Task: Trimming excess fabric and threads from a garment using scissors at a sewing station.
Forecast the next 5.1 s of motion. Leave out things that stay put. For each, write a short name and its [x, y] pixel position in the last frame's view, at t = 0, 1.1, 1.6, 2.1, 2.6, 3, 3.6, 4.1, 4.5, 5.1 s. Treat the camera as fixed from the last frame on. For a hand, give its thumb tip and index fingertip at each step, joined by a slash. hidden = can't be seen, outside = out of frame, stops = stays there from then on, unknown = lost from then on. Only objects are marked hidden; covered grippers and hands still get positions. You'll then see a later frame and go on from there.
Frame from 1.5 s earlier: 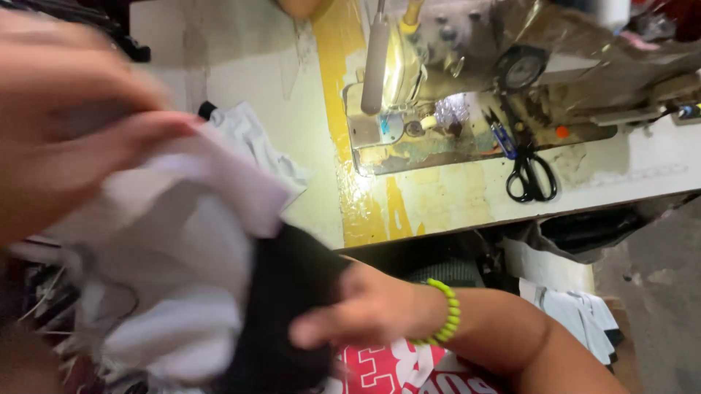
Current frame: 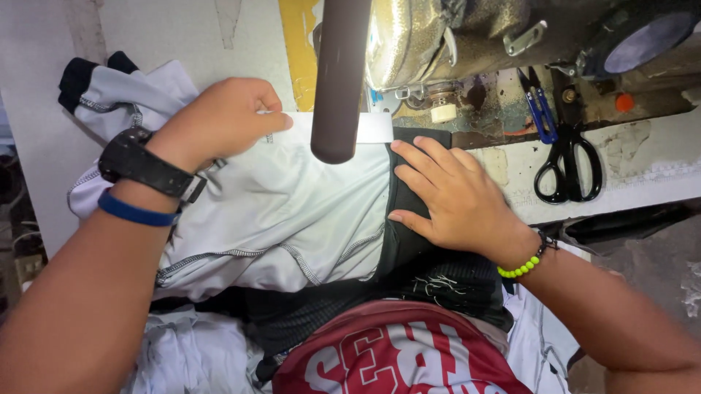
white shirt with black collar and cuffs: [274, 202] [270, 201] [266, 199] [226, 189] [222, 193] [223, 197] [221, 197] [217, 189] stops
left hand: [289, 121]/[276, 127] [289, 117]/[244, 121] [289, 125]/[239, 130] [300, 138]/[313, 128] [340, 170]/[307, 118] [336, 180]/[315, 119] [333, 178]/[313, 117] [318, 125]/[341, 91] [338, 140]/[354, 108] [367, 138]/[382, 123]
right hand: [389, 216]/[401, 173] [390, 208]/[389, 154] [392, 206]/[394, 158] [390, 207]/[392, 157] [391, 206]/[391, 157] [388, 206]/[390, 155] stops

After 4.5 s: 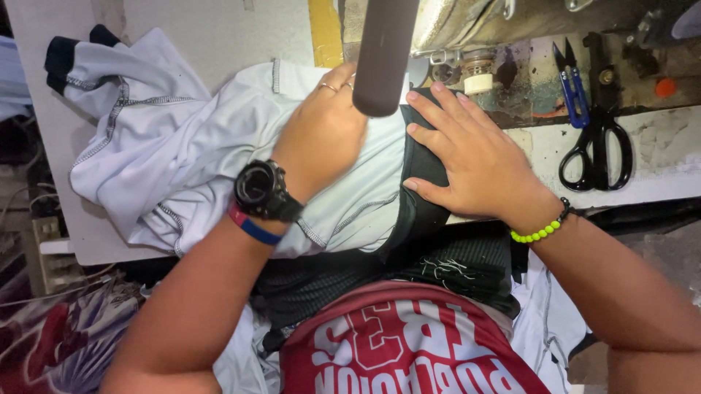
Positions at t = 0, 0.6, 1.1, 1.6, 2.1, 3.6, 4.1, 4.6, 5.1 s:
white shirt with black collar and cuffs: [235, 153] [239, 156] [231, 155] [239, 149] [244, 150] [242, 143] [241, 153] [254, 158] [255, 153]
left hand: [359, 111]/[377, 78] [389, 110]/[405, 95] [396, 94]/[386, 77] [391, 84]/[387, 68] [407, 105]/[384, 53] [406, 98]/[392, 69] [426, 163]/[407, 123] [427, 209]/[399, 200] [420, 180]/[389, 178]
right hand: [406, 184]/[412, 130] [402, 181]/[409, 127] [402, 181]/[411, 129] [402, 181]/[410, 128] [407, 164]/[405, 105] unknown

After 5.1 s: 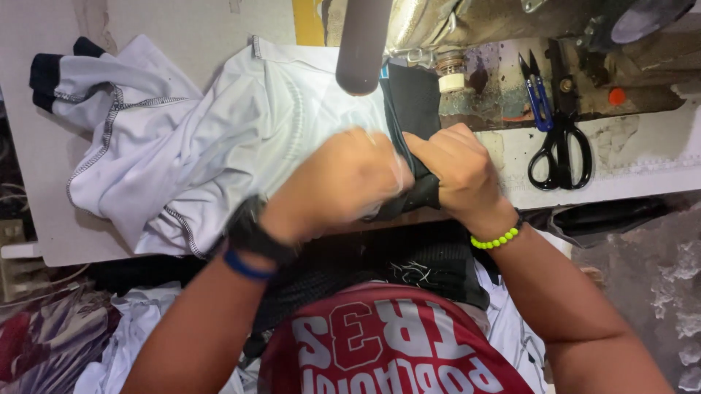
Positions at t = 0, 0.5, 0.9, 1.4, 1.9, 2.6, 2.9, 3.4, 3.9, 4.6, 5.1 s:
white shirt with black collar and cuffs: [241, 148] [234, 141] [231, 138] [235, 140] [229, 135] [221, 121] [214, 99] [241, 65] [190, 83] [208, 106] [216, 105]
left hand: [400, 176]/[371, 175] [374, 128]/[361, 104] [378, 137]/[388, 126] [365, 143]/[393, 116] [357, 150]/[385, 121] [355, 125]/[373, 106] [353, 104]/[372, 87] [351, 81]/[363, 62] [334, 55]/[348, 46] [326, 75]/[334, 82] [338, 88]/[342, 79]
right hand: [402, 192]/[407, 139] [422, 166]/[395, 156] [455, 173]/[395, 161] [462, 176]/[404, 161] [457, 183]/[398, 163] [445, 160]/[392, 144] [446, 152]/[393, 133] [440, 129]/[390, 105] [425, 111]/[382, 88] [398, 95]/[380, 86] [400, 101]/[383, 84]

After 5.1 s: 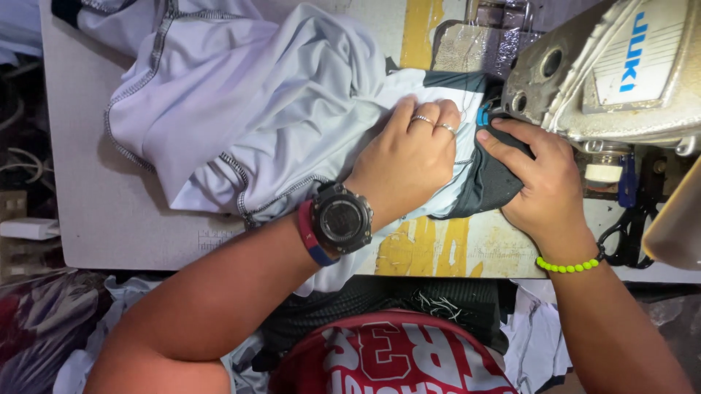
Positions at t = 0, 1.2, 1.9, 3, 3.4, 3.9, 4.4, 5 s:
white shirt with black collar and cuffs: [290, 120] [321, 118] [352, 158] [324, 177] [322, 181] [325, 186] [323, 181] [318, 180]
left hand: [440, 135]/[442, 123] [467, 139]/[491, 112] [442, 251]/[422, 259] [472, 187]/[462, 157] [465, 199]/[477, 157] [457, 203]/[461, 167] [451, 212]/[483, 166] [448, 209]/[479, 163]
right hand: [493, 155]/[480, 135] [521, 181]/[505, 177] [473, 209]/[471, 189] [519, 222]/[499, 212] [520, 225]/[492, 203] [531, 232]/[488, 219] [528, 228]/[483, 215] [531, 231]/[483, 214]

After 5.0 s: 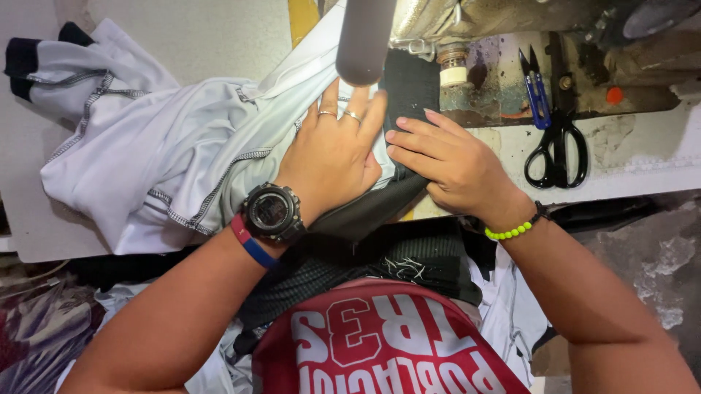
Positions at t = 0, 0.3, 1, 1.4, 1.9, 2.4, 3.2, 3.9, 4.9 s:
white shirt with black collar and cuffs: [225, 142] [224, 143] [211, 127] [213, 104] [224, 122] [229, 139] [231, 141] [233, 133] [221, 74]
left hand: [362, 155]/[378, 104] [370, 155]/[383, 106] [359, 128]/[358, 117] [363, 108]/[371, 74] [365, 189]/[355, 192] [384, 131]/[363, 124] [367, 156]/[399, 120] [372, 153]/[383, 124] [359, 83]/[359, 80]
right hand: [441, 161]/[392, 152] [442, 163]/[395, 153] [432, 148]/[388, 132] [427, 126]/[383, 109] [417, 124]/[385, 112] [437, 160]/[430, 184] [442, 165]/[396, 154] [432, 175]/[392, 169] [418, 121]/[383, 110]

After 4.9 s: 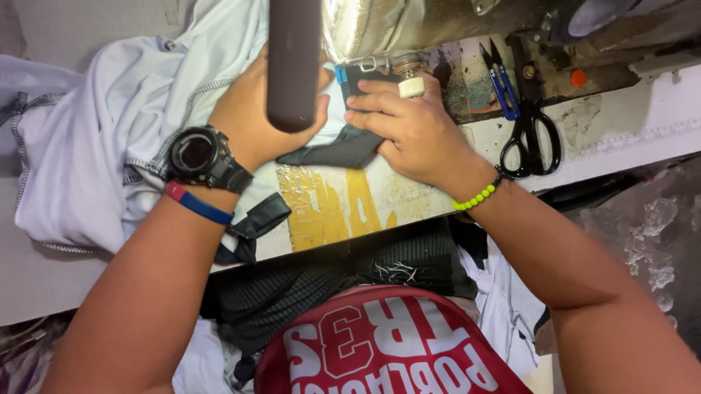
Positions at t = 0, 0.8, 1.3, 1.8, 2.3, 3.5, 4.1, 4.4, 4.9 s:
white shirt with black collar and cuffs: [175, 109] [223, 147] [195, 154] [196, 156] [203, 158] [167, 114] [185, 195] [169, 128] [166, 106]
left hand: [319, 100]/[319, 97] [365, 219]/[341, 219] [336, 151]/[320, 140] [347, 162]/[374, 126] [338, 174]/[354, 139] [304, 105]/[307, 95] [56, 287]/[92, 270] [317, 245]/[289, 233] [121, 99]/[90, 117]
right hand: [386, 128]/[349, 122] [367, 134]/[360, 135] [404, 169]/[401, 183] [415, 179]/[362, 167] [412, 183]/[366, 178] [396, 129]/[347, 113] [359, 148]/[343, 134] [360, 119]/[360, 124] [370, 102]/[371, 103]

